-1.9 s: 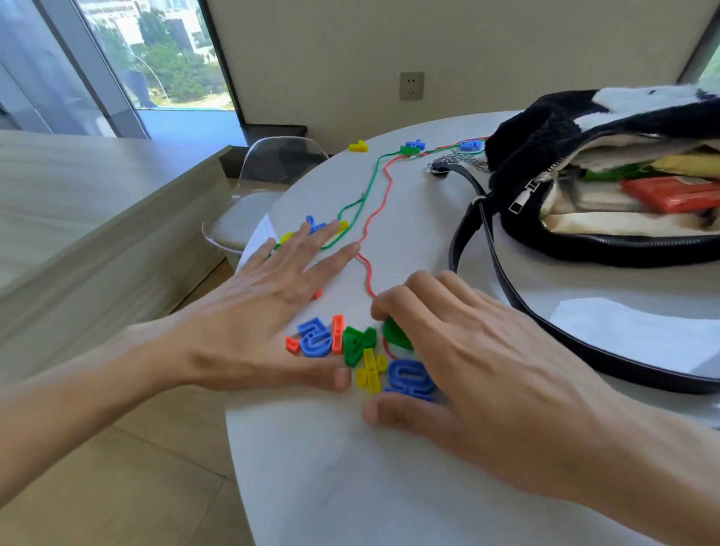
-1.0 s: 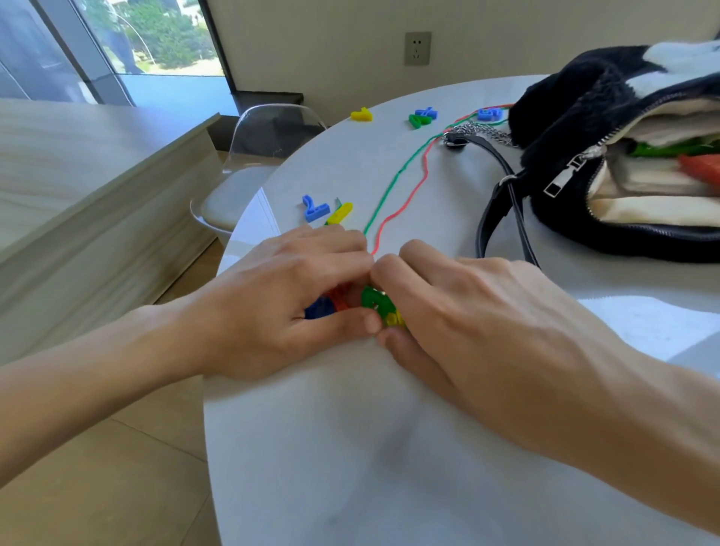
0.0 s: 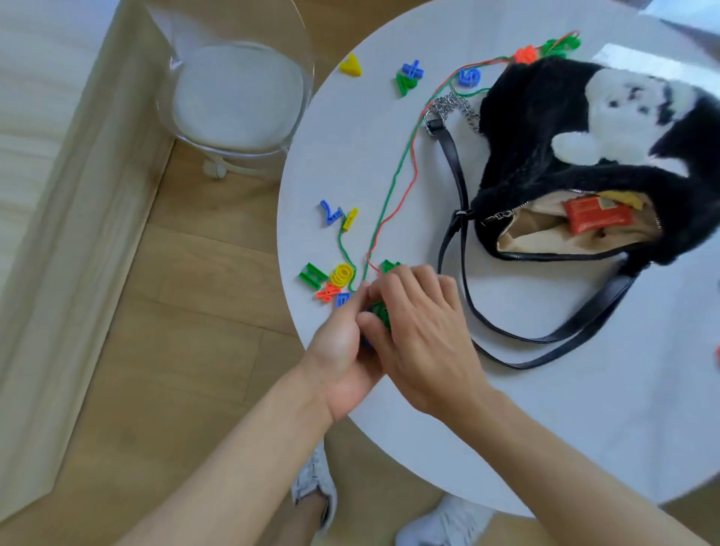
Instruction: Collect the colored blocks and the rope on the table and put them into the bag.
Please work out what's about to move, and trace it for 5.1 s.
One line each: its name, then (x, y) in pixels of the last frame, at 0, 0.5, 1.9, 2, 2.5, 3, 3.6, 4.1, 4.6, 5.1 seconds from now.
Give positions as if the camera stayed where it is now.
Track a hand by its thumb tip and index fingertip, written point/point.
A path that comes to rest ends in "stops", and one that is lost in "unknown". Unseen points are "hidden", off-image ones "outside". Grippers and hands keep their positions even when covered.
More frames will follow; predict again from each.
yellow rounded number block: (341, 275) (341, 275) (341, 275) (341, 275) (360, 272) (379, 269) (375, 270) stops
green H block: (313, 276) (313, 276) (313, 276) (313, 276) (313, 276) (313, 276) (313, 276) (303, 295) (400, 310) (395, 305)
blue 5 block: (342, 298) (342, 298) (342, 298) (342, 298) hidden hidden (355, 319) (331, 365) (341, 365) (332, 363)
yellow plus block: (388, 296) (385, 293) (309, 340) (309, 347) (316, 354) (342, 342) (353, 341) (332, 385) hidden hidden
green angular block: (389, 267) hidden (314, 322) (311, 331) (318, 337) (350, 325) hidden hidden hidden hidden
green rounded block: (380, 313) (332, 321) hidden hidden hidden hidden hidden hidden hidden hidden
left hand: (376, 281)/(412, 288) (333, 291)/(347, 301) (270, 291)/(298, 314) (265, 303)/(294, 323) (276, 309)/(305, 328) (328, 297)/(345, 310) (347, 282)/(360, 298) (327, 327)/(335, 343) (342, 337)/(343, 349) (337, 331)/(336, 345)
right hand: (364, 307)/(379, 307) (377, 302)/(378, 267) (329, 286)/(315, 235) (338, 320)/(302, 252) (353, 308)/(324, 283) (365, 280)/(363, 271) (362, 294)/(357, 281) (302, 293)/(291, 280) (393, 314)/(381, 287) (342, 309)/(353, 289)

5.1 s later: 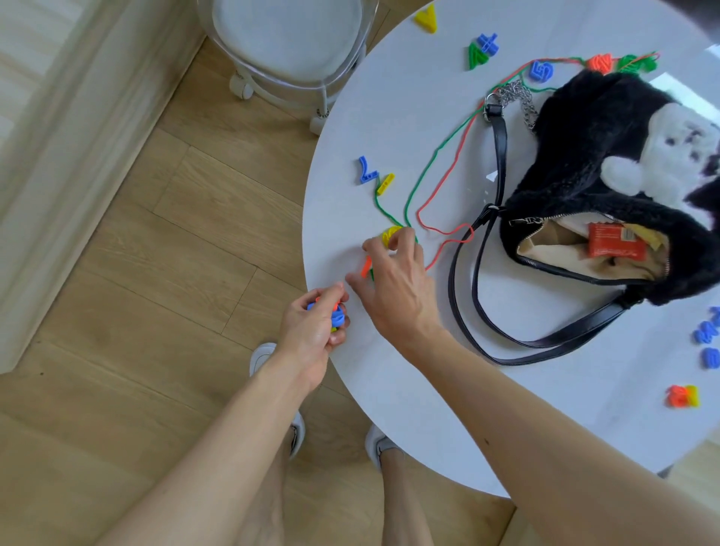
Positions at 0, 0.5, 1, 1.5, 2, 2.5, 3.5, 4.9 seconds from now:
yellow triangle block: (426, 18) (426, 18) (426, 18) (426, 18) (426, 18) (426, 18) (426, 18) (413, 85)
blue plus block: (487, 45) (487, 45) (487, 45) (487, 45) (487, 45) (487, 45) (487, 45) (466, 83)
green H block: (407, 278) (405, 271) (489, 300) (649, 282) (645, 249) hidden hidden hidden
red bar block: (376, 268) (391, 266) (474, 292) (628, 274) (630, 250) hidden hidden hidden
blue 5 block: (336, 317) (349, 315) (465, 294) (603, 270) (649, 230) (696, 189) hidden hidden
yellow plus block: hidden hidden (436, 328) (565, 303) (574, 267) (705, 178) hidden hidden
left hand: (348, 289)/(343, 302) (356, 284)/(358, 299) (459, 282)/(488, 278) (576, 240)/(610, 261) (586, 222)/(607, 235) (670, 170)/(713, 168) (428, 212)/(442, 208) (408, 79)/(429, 64)
right hand: (356, 269)/(371, 253) (387, 267)/(384, 262) (460, 298)/(446, 291) (674, 286)/(702, 205) (706, 191)/(685, 177) outside (515, 254)/(514, 230) (466, 86)/(462, 80)

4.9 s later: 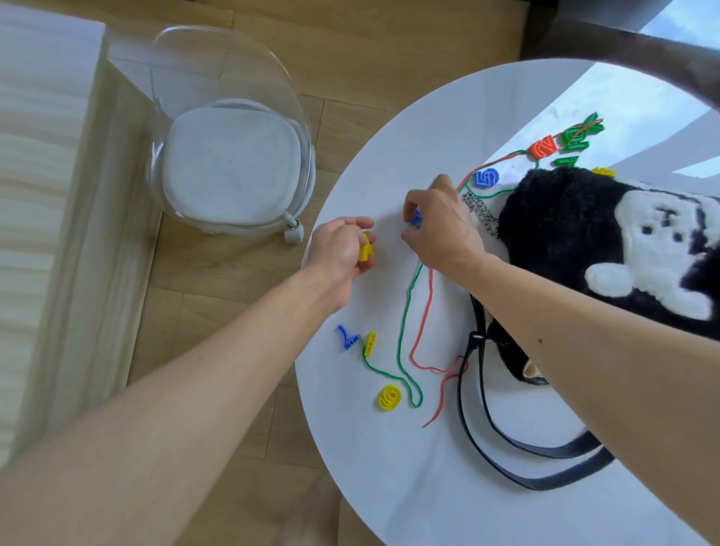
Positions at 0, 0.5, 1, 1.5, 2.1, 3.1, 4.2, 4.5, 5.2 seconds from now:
red rope: (431, 287) (431, 287) (431, 287) (431, 287) (431, 287) (431, 287) (434, 241) (440, 266) (451, 275)
green rope: (409, 295) (409, 295) (409, 295) (409, 295) (410, 286) (415, 286) (426, 249) (428, 260) (433, 270)
yellow triangle block: (366, 249) (371, 264) (366, 309) hidden hidden hidden hidden hidden hidden
blue plus block: (416, 217) (390, 250) (361, 288) hidden hidden hidden hidden hidden hidden
green triangle block: (420, 190) (420, 190) (382, 262) (306, 289) (332, 339) (373, 280) hidden hidden (421, 346)
blue 7 block: (348, 338) (348, 338) (348, 338) (348, 338) (379, 322) hidden hidden hidden hidden
yellow bar block: (370, 343) (370, 343) (370, 343) (370, 343) (386, 345) (372, 302) hidden hidden hidden
yellow rounded number block: (389, 397) (389, 397) (389, 397) (389, 397) (389, 397) (389, 397) (433, 368) (431, 373) (435, 327)
left hand: (359, 246)/(374, 227) (366, 229)/(384, 236) (350, 252)/(384, 277) (295, 254)/(308, 283) (326, 304)/(339, 332) (382, 247)/(388, 276) (409, 292)/(415, 280) (421, 290)/(416, 300) (435, 303)/(457, 331)
right hand: (417, 225)/(411, 219) (401, 240)/(409, 214) (378, 272)/(376, 262) (370, 354)/(346, 307) (390, 340)/(376, 330) (392, 424)/(395, 384) (431, 372)/(433, 360) (436, 372)/(434, 369) (440, 306)/(433, 298)

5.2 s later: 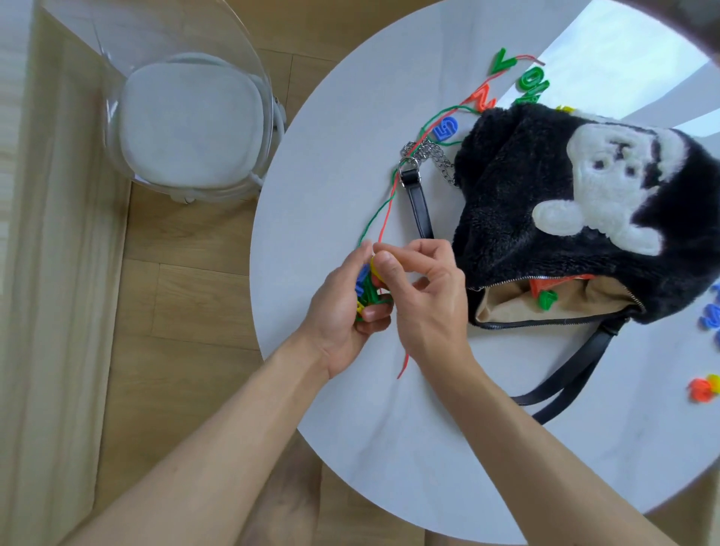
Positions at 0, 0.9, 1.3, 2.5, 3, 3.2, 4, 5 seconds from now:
red rope: (388, 214) (367, 248) (360, 281) (472, 314) outside (664, 287) outside outside
green rope: (377, 214) (386, 239) (392, 251) (482, 322) outside (658, 276) outside outside
green triangle block: (370, 293) (301, 305) (322, 339) hidden hidden hidden hidden hidden
yellow rounded number block: (377, 270) (319, 289) (337, 321) (381, 319) stops
left hand: (378, 246)/(396, 271) (323, 259)/(335, 294) (347, 293)/(352, 328) (482, 316)/(502, 351) outside (693, 280)/(624, 316) outside (612, 221)/(653, 196)
right hand: (381, 248)/(375, 240) (385, 272)/(395, 283) (353, 312)/(364, 293) (493, 387)/(472, 388) (590, 399)/(551, 382) (623, 343)/(619, 362) (700, 355)/(666, 342) outside

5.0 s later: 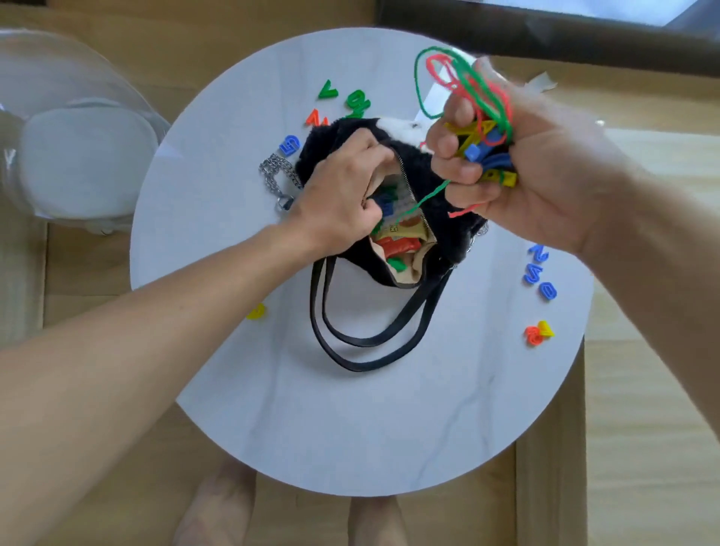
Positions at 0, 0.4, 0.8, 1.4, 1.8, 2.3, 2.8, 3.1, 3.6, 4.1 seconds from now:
red rope: (461, 81) (376, 222) hidden hidden hidden hidden hidden hidden hidden hidden
green rope: (472, 84) (380, 196) hidden hidden hidden hidden hidden hidden hidden hidden
yellow rounded number block: (258, 312) (258, 312) (258, 312) (259, 307) (262, 315) (247, 179) (234, 128) (238, 150) (243, 157) (233, 166)
blue 5 block: (289, 145) (289, 145) (289, 145) (289, 145) (289, 145) (278, 127) hidden hidden hidden hidden
green 9 block: (358, 101) (358, 101) (358, 101) (358, 101) (358, 101) (358, 101) (358, 101) (358, 101) (336, 88) (304, 81)
green letter block: (356, 114) (356, 114) (356, 114) (356, 114) (356, 114) (356, 114) (356, 114) (356, 114) (335, 102) (313, 100)
small yellow block: (387, 122) (387, 122) (387, 122) (387, 122) (387, 122) (387, 122) hidden hidden hidden (318, 95)
left hand: (366, 202)/(390, 181) (357, 189)/(380, 163) (349, 200)/(373, 172) (245, 299)/(249, 282) (250, 320)/(252, 306) (228, 162)/(244, 162) (213, 100)/(226, 110) (220, 120)/(233, 131) (224, 124)/(239, 136) (212, 133)/(228, 146)
right hand: (465, 74)/(462, 126) (380, 209)/(402, 232) (396, 221)/(386, 197) (329, 292)/(312, 279) (277, 139)/(266, 126) (285, 125)/(276, 119) (326, 73)/(349, 64) (359, 130)/(404, 117) (338, 120)/(351, 87) (308, 128)/(302, 77)

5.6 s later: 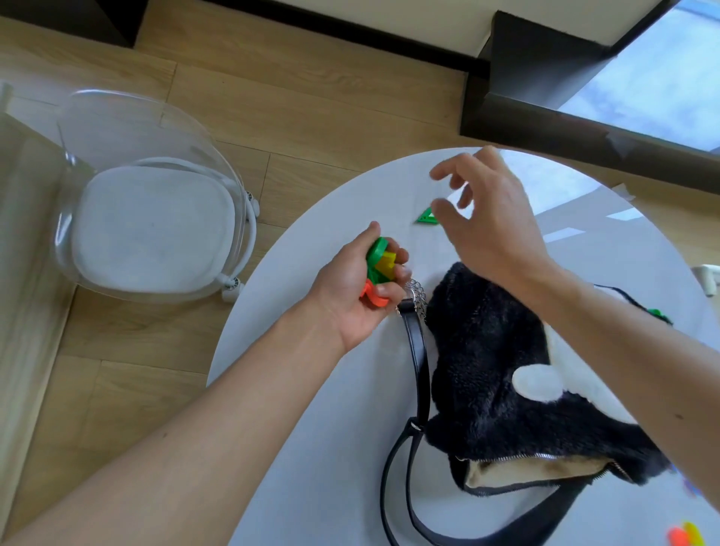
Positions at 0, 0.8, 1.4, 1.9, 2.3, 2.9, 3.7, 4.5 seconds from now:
black plush bag with white bear: (534, 377) (534, 377) (536, 370) (558, 373) (558, 368) (568, 376) stops
red N block: (375, 295) (418, 397) outside (625, 445) hidden hidden hidden hidden
green 9 block: (377, 257) (424, 334) outside (618, 409) hidden hidden hidden hidden
small yellow block: (387, 265) (450, 362) outside (645, 428) hidden hidden hidden hidden
red 6 block: (678, 537) (678, 537) (678, 537) (678, 537) (678, 537) (678, 537) outside (696, 464)
yellow triangle block: (694, 533) (694, 533) (694, 533) (694, 533) (694, 533) (694, 533) outside hidden
blue S block: (679, 462) (679, 462) (679, 462) (679, 462) (679, 462) (679, 462) (693, 458) (700, 466)
blue 2 block: hidden (688, 433) (688, 433) (688, 433) (688, 433) (688, 433) hidden (702, 455)
left hand: (384, 229)/(394, 252) (437, 295)/(459, 316) (571, 517)/outside (590, 406)/(610, 383) (637, 403)/(648, 369) outside/(711, 517) (696, 456)/(701, 449) (719, 448)/outside
right hand: (437, 197)/(434, 172) (417, 362)/(433, 376) (633, 439)/(630, 402) outside/(707, 380) outside outside outside (704, 477)/(714, 465)

